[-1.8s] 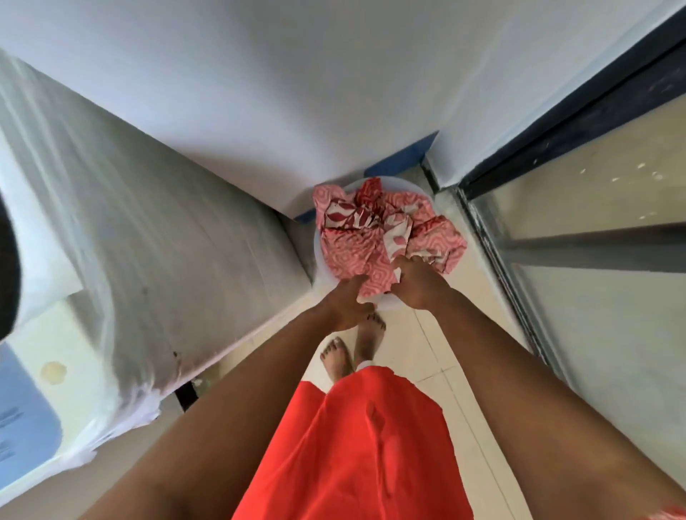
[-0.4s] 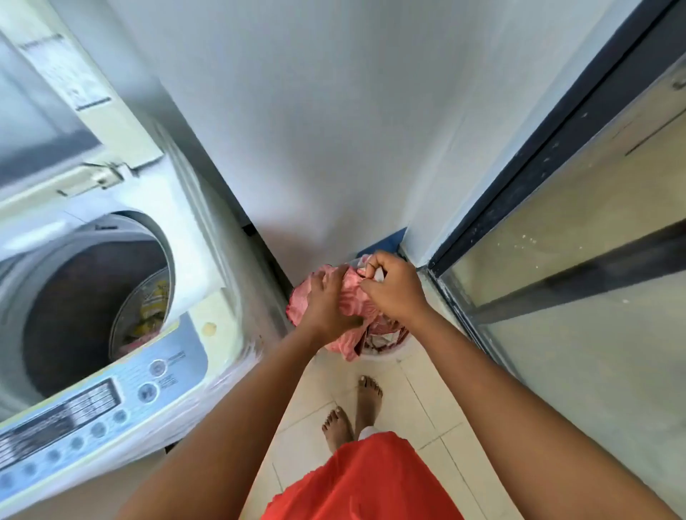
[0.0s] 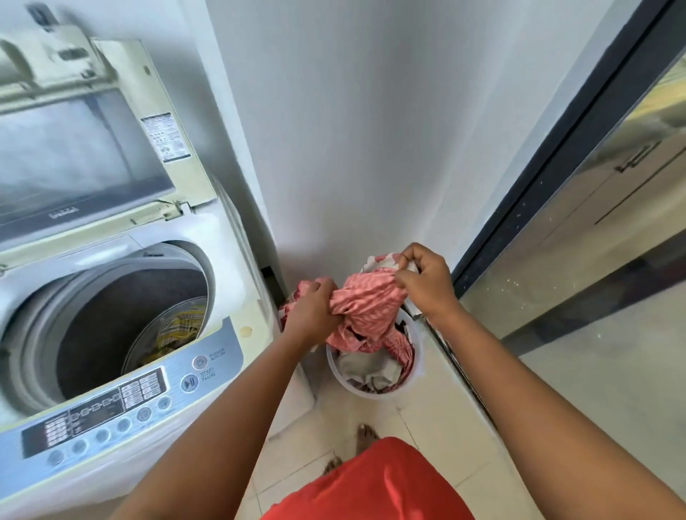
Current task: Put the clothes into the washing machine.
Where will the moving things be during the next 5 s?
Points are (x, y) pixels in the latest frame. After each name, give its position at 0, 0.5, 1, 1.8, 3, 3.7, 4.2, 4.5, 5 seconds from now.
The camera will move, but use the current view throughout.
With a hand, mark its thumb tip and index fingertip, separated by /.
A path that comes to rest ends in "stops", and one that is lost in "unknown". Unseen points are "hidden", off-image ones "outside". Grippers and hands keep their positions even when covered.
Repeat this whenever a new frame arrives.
red and pink patterned curtain: (362, 308) (347, 289) (374, 259) (351, 221) (371, 239) (416, 257) (360, 233) (378, 252) (382, 255)
left hand: (340, 316)/(335, 294) (337, 263)/(349, 233) (367, 253)/(339, 171) (346, 158)/(336, 134) (357, 215)/(364, 220) (405, 246)/(374, 186) (324, 223)/(333, 217) (366, 244)/(358, 252) unknown
right hand: (398, 280)/(398, 272) (378, 297)/(388, 237) (415, 225)/(401, 211) (369, 245)/(373, 154) (395, 270)/(379, 198) (400, 222)/(391, 204) (376, 244)/(379, 164) (377, 230)/(382, 182) (357, 221)/(354, 161)

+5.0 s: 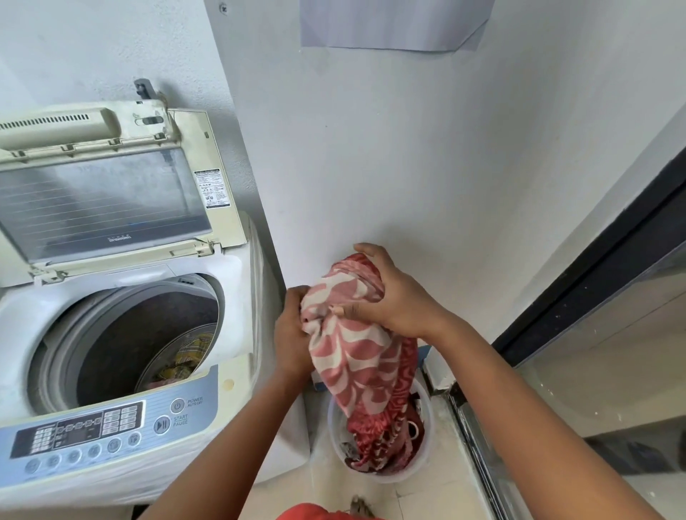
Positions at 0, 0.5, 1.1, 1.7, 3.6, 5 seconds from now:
red and pink patterned curtain: (359, 348) (339, 324) (370, 337) (334, 314) (308, 314) (189, 359)
right hand: (335, 310)/(353, 245) (330, 341)/(365, 257) (345, 300)/(359, 221) (333, 324)/(363, 269) (341, 298)/(346, 278) (140, 329)/(170, 317)

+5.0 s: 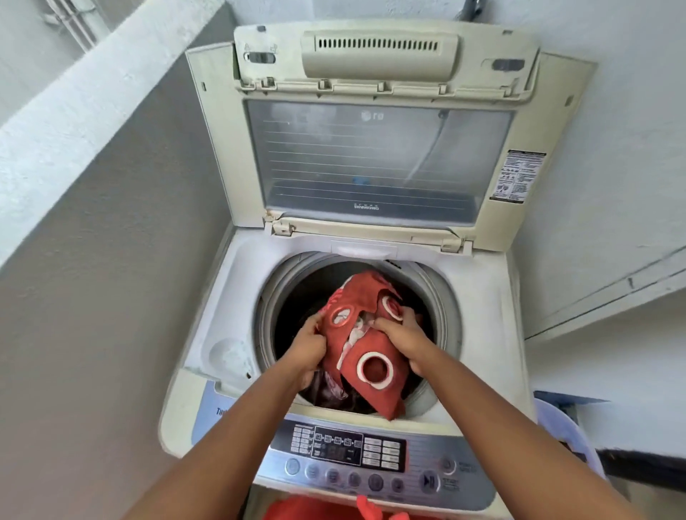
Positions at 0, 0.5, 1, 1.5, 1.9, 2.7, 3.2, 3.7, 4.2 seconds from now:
red and pink patterned curtain: (361, 338) (362, 362) (365, 352) stops
beige trousers: (504, 469) (504, 469) (504, 469) (504, 469) (504, 469) (504, 469) (519, 458) (495, 458) (568, 492)
left hand: (333, 347)/(337, 317) (341, 335)/(344, 328) (479, 346)/(487, 331) (645, 428)/(652, 417) (636, 509)/(631, 495) (542, 513)/(528, 460) (563, 512)/(549, 463) (535, 512)/(522, 464) outside/(606, 437)
right hand: (369, 322)/(389, 310) (397, 352)/(397, 336) (545, 382)/(535, 376) outside outside (537, 496)/(548, 492) (546, 489)/(557, 478) (541, 478)/(534, 466) (626, 468)/(617, 463)

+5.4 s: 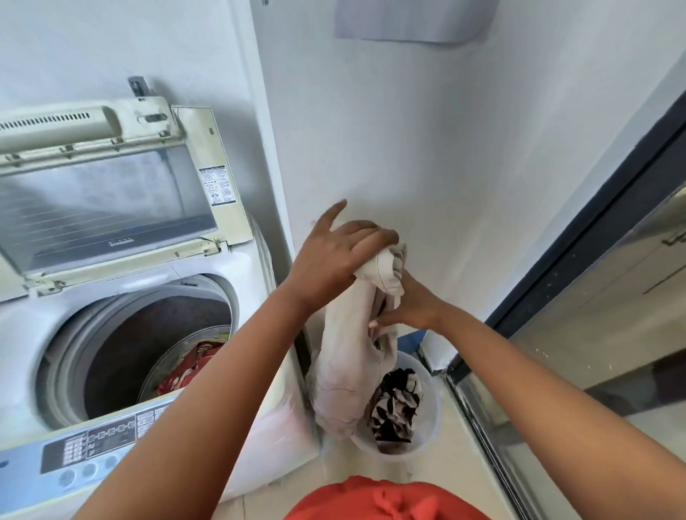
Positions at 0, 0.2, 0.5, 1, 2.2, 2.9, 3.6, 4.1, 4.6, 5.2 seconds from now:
beige trousers: (352, 343) (356, 335) (374, 325) (354, 300) (382, 329) (325, 301) (365, 305) (408, 272) (371, 285) (365, 282)
left hand: (372, 248)/(390, 231) (367, 235)/(384, 225) (362, 342)/(348, 270) (324, 271)/(326, 264) (374, 321)/(322, 253) (300, 277)/(308, 265) (352, 312)/(300, 260) (349, 267)/(340, 252) (335, 293)/(327, 281) (343, 295)/(357, 295)
right hand: (368, 327)/(369, 272) (367, 277)/(374, 261) (393, 246)/(396, 233) (361, 279)/(364, 241) (358, 289)/(366, 248) (360, 308)/(363, 231) (379, 299)/(361, 264) (350, 262)/(323, 246) (376, 256)/(392, 232) (433, 238)/(433, 245)

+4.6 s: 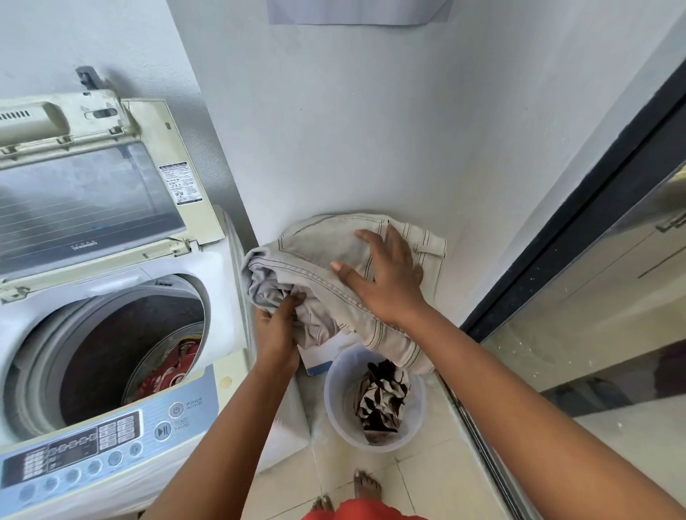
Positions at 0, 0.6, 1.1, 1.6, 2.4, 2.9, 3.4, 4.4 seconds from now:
beige trousers: (345, 284) (338, 282) (337, 299) (241, 303) (150, 345) (156, 373) (135, 347) (135, 347)
left hand: (300, 298)/(293, 285) (307, 300)/(321, 301) (282, 306)/(322, 306) (171, 317)/(180, 313) (44, 344)/(76, 341) (54, 383)/(57, 390) (83, 350)/(94, 351) (304, 312)/(304, 306)
right hand: (336, 262)/(356, 234) (398, 241)/(403, 245) (383, 280)/(366, 278) (271, 272)/(261, 271) (143, 320)/(144, 323) (157, 340)/(185, 317) (155, 338)/(162, 328) (370, 323)/(361, 316)

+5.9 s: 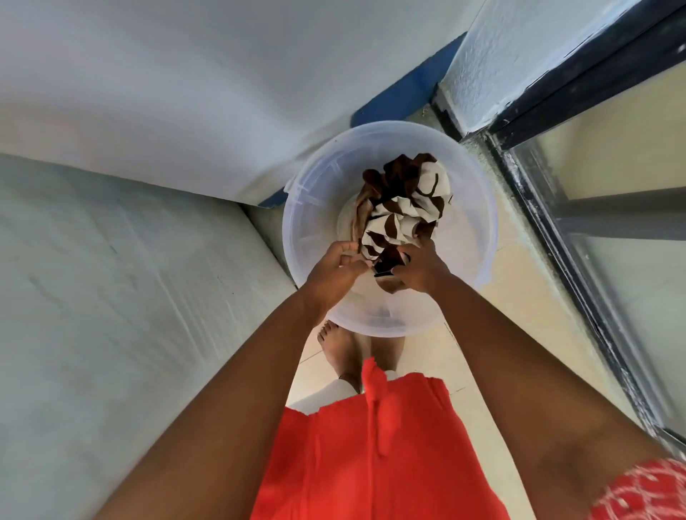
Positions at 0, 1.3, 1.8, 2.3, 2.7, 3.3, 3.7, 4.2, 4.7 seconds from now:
brown and cream patterned cloth: (399, 218) (396, 328) hidden hidden hidden hidden hidden hidden hidden
left hand: (368, 260)/(361, 247) (400, 479)/(315, 295) unknown
right hand: (395, 271)/(402, 246) (295, 425)/(306, 417) unknown

